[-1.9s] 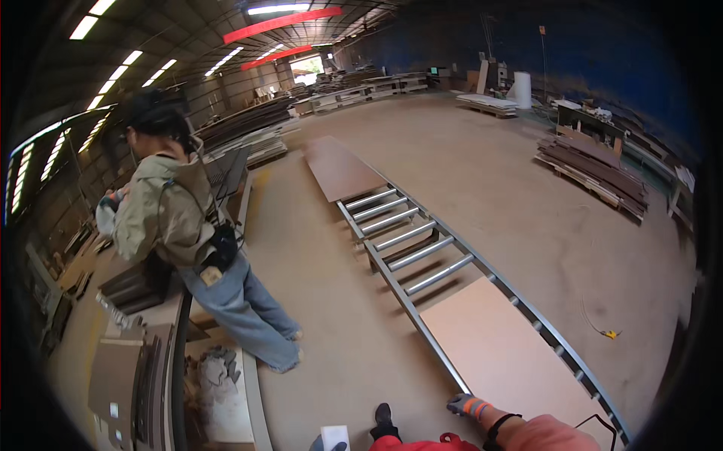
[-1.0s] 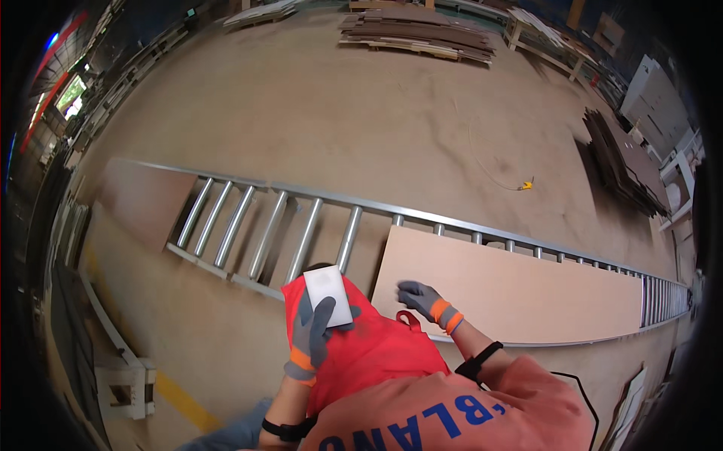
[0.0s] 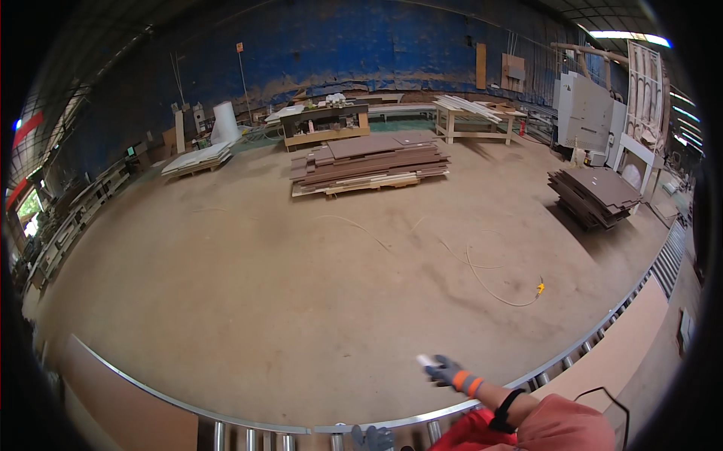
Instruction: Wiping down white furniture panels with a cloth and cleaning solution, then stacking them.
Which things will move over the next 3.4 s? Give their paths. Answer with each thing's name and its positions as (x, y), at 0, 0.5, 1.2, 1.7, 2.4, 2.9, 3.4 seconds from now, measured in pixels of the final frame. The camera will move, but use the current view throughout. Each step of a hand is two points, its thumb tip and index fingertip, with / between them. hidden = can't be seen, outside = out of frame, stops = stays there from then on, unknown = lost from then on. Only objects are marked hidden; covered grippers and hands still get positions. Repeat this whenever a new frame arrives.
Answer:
white sponge block: (427, 362) hidden hidden (284, 248) hidden hidden (270, 177)
left hand: (357, 430)/(371, 427) (292, 414)/(302, 408) (310, 410)/(315, 409) (242, 327)/(243, 330) (215, 257)/(217, 258) (209, 219)/(211, 220) (226, 181)/(227, 182)
right hand: (425, 368)/(436, 357) (453, 331)/(467, 331) (386, 298)/(394, 297) (286, 246)/(289, 248) (273, 214)/(279, 216) (256, 189)/(262, 193) (268, 176)/(272, 180)

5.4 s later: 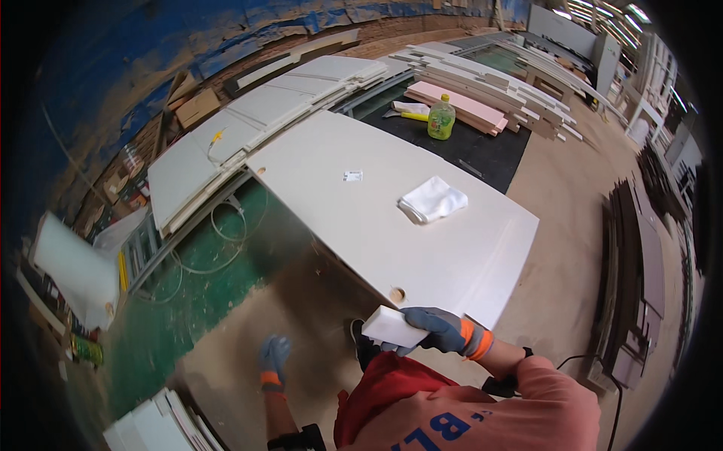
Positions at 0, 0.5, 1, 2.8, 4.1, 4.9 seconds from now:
white sponge block: (392, 327) (353, 233) (315, 168) (294, 166) (293, 144) (419, 133)
left hand: (278, 342)/(280, 341) (234, 270)/(236, 266) (261, 152)/(262, 146) (275, 152)/(278, 145) (272, 156)/(274, 150) (274, 157)/(273, 149)
right hand: (413, 312)/(387, 329) (361, 219)/(353, 224) (309, 173)/(315, 156) (294, 165)/(296, 157) (296, 146)/(301, 138) (413, 146)/(436, 138)

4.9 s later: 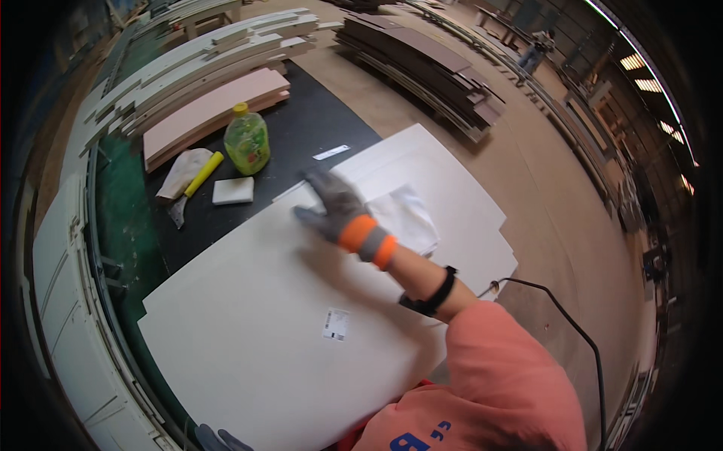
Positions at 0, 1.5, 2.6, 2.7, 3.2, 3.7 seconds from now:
white wiping cloth: (404, 220) (213, 396) outside (269, 450) (212, 431) (209, 388)
left hand: (222, 432)/(204, 429) outside/(229, 442) outside/(213, 450) outside/(219, 445) (202, 449)/(211, 435) (205, 449)/(211, 437)
right hand: (298, 211)/(306, 171) (230, 409)/(215, 398) outside outside/(265, 439) (226, 439)/(217, 427) (230, 404)/(219, 393)

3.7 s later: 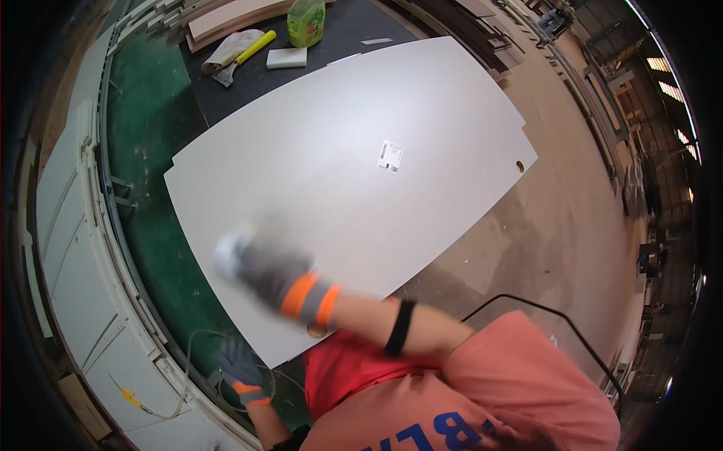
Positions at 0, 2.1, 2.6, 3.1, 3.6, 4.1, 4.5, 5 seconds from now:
white wiping cloth: (235, 255) (421, 137) (261, 322) (368, 50) (276, 12) (294, 14) stops
left hand: (215, 351)/(222, 338) (263, 381)/(257, 374) (268, 372)/(262, 364) (189, 329)/(196, 317) (196, 298)/(196, 291) (203, 231)/(206, 233) (222, 200)/(225, 207) (275, 164)/(273, 177)
right hand: (261, 265)/(249, 252) (424, 156)/(414, 137) (292, 335)/(274, 319) (357, 42)/(359, 46) (297, 20)/outside (433, 77)/(445, 52) (524, 145)/(524, 154) (536, 164)/(530, 172)

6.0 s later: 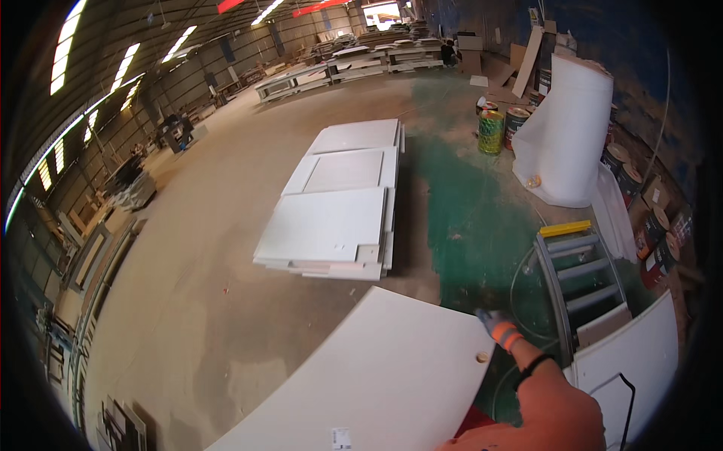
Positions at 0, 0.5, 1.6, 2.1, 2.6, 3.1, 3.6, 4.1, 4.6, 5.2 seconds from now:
white panel with two round holes: (356, 400) (418, 310) (398, 197) (387, 190) (368, 187) (346, 186) (343, 186) (340, 179) (343, 177) (342, 171)
left hand: outside (283, 305)/(283, 320) (328, 181)/(327, 191) (325, 180)/(324, 184) (360, 175)/(351, 175) (335, 182)/(327, 181) (332, 184)/(324, 184) (331, 188)/(322, 189) (335, 188)/(324, 192) (358, 189)/(347, 190)
right hand: (476, 311)/(484, 320) (546, 241)/(553, 255) (473, 164)/(478, 171) (455, 169)/(459, 178) (432, 177)/(436, 186) (409, 188)/(414, 193) (409, 197)/(412, 202) (397, 173)/(401, 180) (402, 176)/(407, 183) (391, 172)/(394, 180)

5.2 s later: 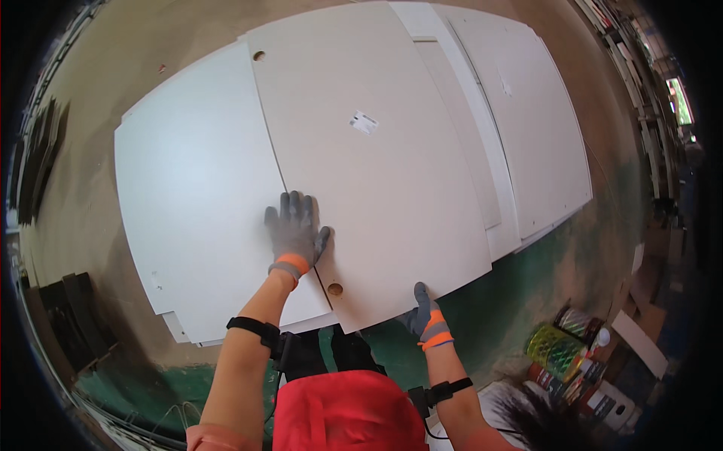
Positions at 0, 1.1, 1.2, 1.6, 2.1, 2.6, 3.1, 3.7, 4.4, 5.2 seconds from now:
white panel with two round holes: (367, 152) (352, 162) (352, 162) (352, 162) (352, 162) hidden hidden hidden hidden hidden
left hand: (323, 228)/(305, 202) (292, 420)/(290, 410) (288, 426)/(288, 419) (253, 423)/(261, 419) (226, 421)/(227, 413) (195, 432)/(197, 427) (150, 410)/(150, 405) unknown
right hand: (419, 282)/(408, 281) (403, 330)/(403, 331) (393, 316)/(396, 314) (342, 377)/(342, 367) (265, 377)/(274, 370) (189, 319)/(193, 313) (77, 312)/(81, 307) unknown

